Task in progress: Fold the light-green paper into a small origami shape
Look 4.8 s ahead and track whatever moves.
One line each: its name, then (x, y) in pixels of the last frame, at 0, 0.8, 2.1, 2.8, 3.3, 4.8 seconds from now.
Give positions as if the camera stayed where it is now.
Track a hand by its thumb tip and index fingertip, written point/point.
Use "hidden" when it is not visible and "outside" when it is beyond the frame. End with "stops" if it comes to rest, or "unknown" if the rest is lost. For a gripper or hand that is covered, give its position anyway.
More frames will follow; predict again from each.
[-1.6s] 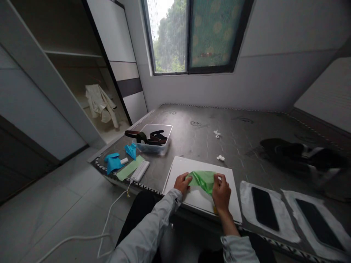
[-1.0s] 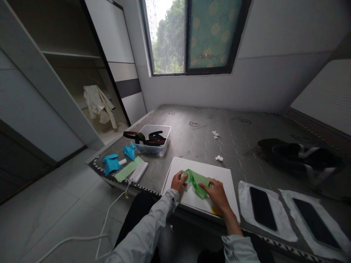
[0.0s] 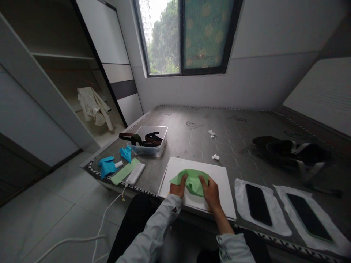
light-green origami paper: (191, 181) (197, 183) (193, 193) (191, 184) (189, 184) (188, 181)
left hand: (186, 175)/(184, 173) (193, 181)/(185, 176) (168, 199)/(167, 194) (187, 190)/(186, 176) (172, 204)/(178, 186) (176, 182)/(179, 176)
right hand: (199, 176)/(199, 179) (207, 172)/(204, 174) (209, 175)/(213, 169) (201, 184)/(200, 175) (209, 188)/(202, 185) (197, 185)/(195, 175)

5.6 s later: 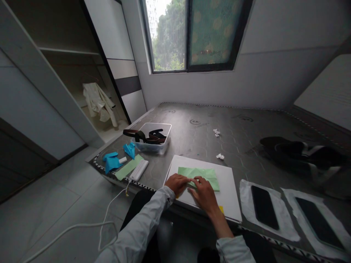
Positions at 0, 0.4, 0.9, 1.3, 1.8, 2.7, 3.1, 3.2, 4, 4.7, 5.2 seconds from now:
light-green origami paper: (198, 177) (199, 175) (201, 174) (199, 173) (198, 174) (193, 179) (193, 181) (197, 178) (197, 170) (196, 170) (198, 167)
left hand: (186, 185)/(191, 183) (185, 178)/(184, 167) (185, 178)/(187, 176) (177, 182)/(184, 176) (182, 181)/(179, 182) (185, 179)/(184, 178) (184, 182)/(183, 175) (184, 183)/(184, 165) (187, 169)/(184, 169) (189, 172)/(185, 172) (188, 171)/(186, 174)
right hand: (192, 186)/(190, 181) (196, 183)/(196, 187) (192, 187)/(191, 180) (194, 186)/(191, 179) (193, 187)/(190, 180) (199, 177)/(196, 180) (198, 177)/(199, 178) (203, 173)/(203, 174) (197, 171)/(199, 169) (194, 173)/(195, 172) (200, 170)/(199, 169)

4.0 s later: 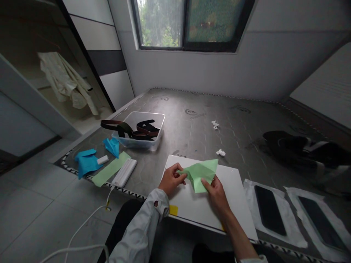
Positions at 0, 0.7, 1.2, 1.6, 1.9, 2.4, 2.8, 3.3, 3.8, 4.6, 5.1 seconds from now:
light-green origami paper: (200, 175) (199, 175) (202, 171) (201, 176) (200, 175) (195, 175) (192, 181) (191, 174) stops
left hand: (188, 174)/(184, 174) (190, 178)/(185, 178) (189, 177)/(186, 180) (193, 189)/(189, 186) (191, 187)/(189, 185) (188, 175)/(182, 179) (190, 177)/(189, 180) (187, 171)/(189, 176) (194, 175)/(195, 179) (193, 174)/(194, 177) (195, 177)/(193, 175)
right hand: (202, 178)/(201, 172) (198, 180)/(197, 176) (204, 176)/(202, 173) (199, 181)/(199, 175) (202, 177)/(201, 174) (200, 181)/(196, 180) (196, 181)/(194, 182) (203, 177)/(207, 170) (193, 184)/(194, 172) stops

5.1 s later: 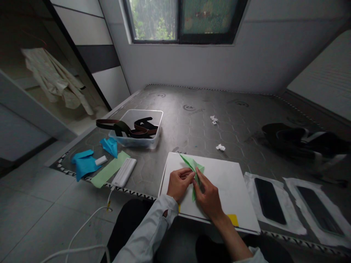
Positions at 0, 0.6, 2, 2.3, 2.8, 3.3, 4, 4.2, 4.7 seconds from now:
light-green origami paper: (195, 171) (195, 170) (196, 171) (198, 171) (197, 180) (198, 181) (196, 185) (196, 187) (199, 186)
left hand: (196, 173)/(194, 172) (195, 174)/(194, 171) (194, 174)/(195, 173) (197, 177)/(199, 174) (191, 178)/(198, 167) (186, 179)/(195, 172) (188, 175)/(193, 172) stops
right hand: (194, 181)/(195, 167) (194, 183)/(192, 169) (195, 182)/(195, 166) (201, 180)/(204, 164) (207, 182)/(202, 167) (210, 182)/(201, 171) (204, 179)/(201, 176) (205, 180)/(202, 177) (216, 176)/(216, 182)

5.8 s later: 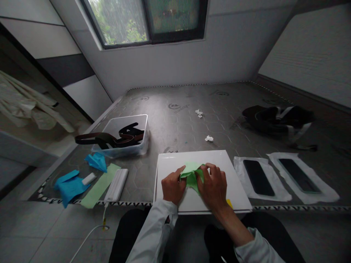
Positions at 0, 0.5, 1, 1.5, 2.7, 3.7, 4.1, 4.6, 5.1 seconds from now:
light-green origami paper: (192, 175) (202, 183) (193, 178) (190, 178) (192, 178) (189, 176) (190, 177) (196, 177) (200, 176)
left hand: (182, 175)/(185, 167) (185, 185)/(194, 175) (181, 178)/(187, 168) (178, 177)/(186, 174) (185, 170)/(186, 170) (182, 168)/(184, 169) (183, 169)/(185, 170) (187, 171)/(190, 171) (192, 187)/(197, 173)
right hand: (199, 173)/(199, 170) (205, 175)/(204, 160) (202, 172)/(197, 167) (206, 170)/(195, 159) (200, 166)/(200, 159) (195, 178)/(193, 175) (195, 175)/(191, 173) (199, 168)/(200, 159) (202, 168)/(199, 166)

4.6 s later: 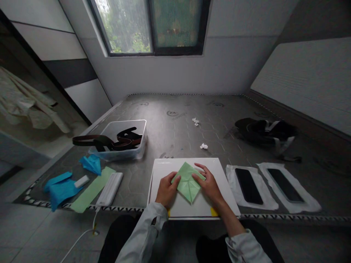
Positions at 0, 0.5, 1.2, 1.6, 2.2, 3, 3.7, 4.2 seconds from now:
light-green origami paper: (189, 182) (194, 181) (191, 185) (194, 205) (192, 191) (186, 185) (186, 181) (191, 181)
left hand: (181, 176)/(184, 176) (185, 192)/(191, 178) (183, 177)/(179, 170) (191, 188)/(191, 186) (185, 180)/(184, 173) (178, 178)/(179, 168) (180, 177)/(177, 166) (180, 188)/(189, 183)
right hand: (193, 174)/(194, 165) (195, 174)/(193, 172) (195, 175)/(191, 174) (186, 186)/(183, 171) (194, 172)/(195, 171) (196, 191)/(190, 178) (192, 176)/(193, 167) (194, 174)/(192, 175)

